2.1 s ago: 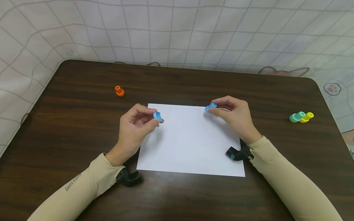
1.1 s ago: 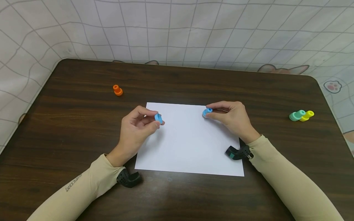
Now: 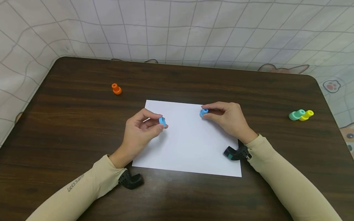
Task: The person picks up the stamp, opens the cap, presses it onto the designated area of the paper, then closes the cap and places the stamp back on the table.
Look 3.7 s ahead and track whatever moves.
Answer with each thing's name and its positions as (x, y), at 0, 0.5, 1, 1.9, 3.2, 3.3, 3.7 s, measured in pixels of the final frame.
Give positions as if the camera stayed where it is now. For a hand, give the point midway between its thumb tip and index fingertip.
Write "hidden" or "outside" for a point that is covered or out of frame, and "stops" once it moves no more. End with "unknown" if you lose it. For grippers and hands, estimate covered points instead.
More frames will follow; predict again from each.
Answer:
blue stamp body: (204, 113) (204, 113) (204, 115) (205, 114) (210, 107) (210, 107) (211, 112)
blue stamp cap: (163, 122) (165, 124) (165, 124) (166, 124) (171, 121) (173, 120) (184, 120)
left hand: (162, 123) (164, 125) (165, 126) (167, 126) (170, 122) (171, 122) (182, 122)
right hand: (201, 113) (201, 113) (203, 115) (203, 113) (209, 107) (209, 106) (209, 111)

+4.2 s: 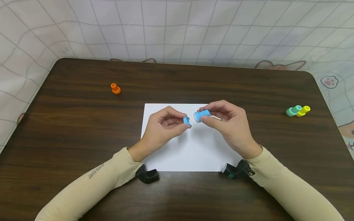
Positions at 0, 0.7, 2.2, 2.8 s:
blue stamp body: (202, 115) (198, 121) (197, 123) (194, 129)
blue stamp cap: (187, 122) (188, 123) (189, 126) (188, 135)
right hand: (201, 115) (196, 121) (195, 123) (192, 128)

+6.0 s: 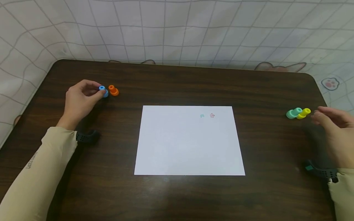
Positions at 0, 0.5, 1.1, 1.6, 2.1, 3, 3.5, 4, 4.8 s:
mint green stamp body: (295, 112) (295, 112) (295, 112) (293, 113) (290, 114) (283, 115) (274, 115) (260, 115) (221, 123)
mint green stamp cap: (289, 115) (289, 115) (289, 115) (287, 116) (284, 117) (277, 118) (268, 118) (252, 118) (213, 125)
left hand: (105, 90) (106, 90) (95, 89) (96, 89) (103, 91) (138, 109) (155, 117) (166, 121) (177, 129)
right hand: (310, 111) (304, 110) (296, 109) (294, 110) (289, 112) (278, 115) (271, 115) (257, 114) (220, 123)

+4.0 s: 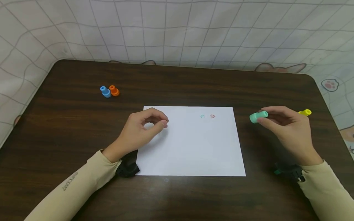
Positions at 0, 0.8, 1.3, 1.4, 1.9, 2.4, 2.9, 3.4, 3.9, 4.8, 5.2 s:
mint green stamp body: (260, 116) (222, 123) (209, 126) (207, 128) (200, 136) (198, 138) (198, 139) (197, 141) (196, 146) (198, 144) (202, 139)
mint green stamp cap: (252, 118) (214, 126) (200, 129) (199, 131) (192, 139) (190, 140) (190, 140) (189, 142) (187, 146) stops
left hand: (166, 122) (178, 129) (185, 132) (186, 133) (188, 138) (190, 142) (190, 142) (189, 144) (186, 148) (185, 147) (184, 146)
right hand: (258, 115) (220, 123) (207, 126) (206, 128) (199, 137) (198, 139) (198, 139) (198, 142) (195, 148) (198, 145) (200, 140)

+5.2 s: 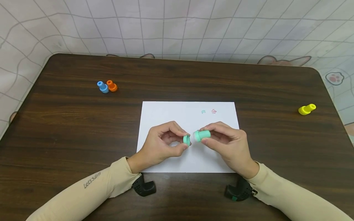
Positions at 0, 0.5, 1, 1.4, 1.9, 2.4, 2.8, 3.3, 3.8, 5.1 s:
mint green stamp body: (202, 135) (206, 132) (210, 127) (211, 122) (208, 114) (203, 107) (200, 102) (199, 105) (198, 109) (196, 111)
mint green stamp cap: (187, 140) (188, 140) (186, 138) (177, 139) (170, 140) (169, 141) (169, 142) (170, 142) stops
left hand: (185, 142) (187, 141) (185, 141) (177, 140) (170, 142) (169, 143) (169, 143) (169, 143) (170, 144) (172, 144)
right hand: (200, 136) (204, 132) (208, 128) (210, 124) (208, 116) (203, 108) (201, 104) (199, 106) (197, 109) (194, 112)

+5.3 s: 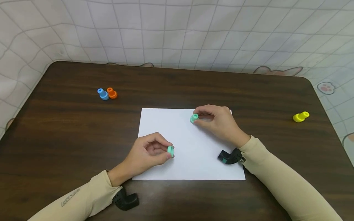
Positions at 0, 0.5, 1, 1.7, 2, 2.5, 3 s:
mint green stamp body: (194, 118) (194, 119) (194, 118) (206, 104) (206, 105) (208, 104) (207, 106)
mint green stamp cap: (170, 151) (170, 150) (170, 152) (169, 151) (169, 146) (182, 128) (183, 121)
left hand: (171, 150) (170, 149) (171, 151) (169, 150) (169, 146) (181, 127) (181, 122)
right hand: (193, 119) (193, 119) (193, 119) (206, 106) (205, 107) (208, 104) (208, 107)

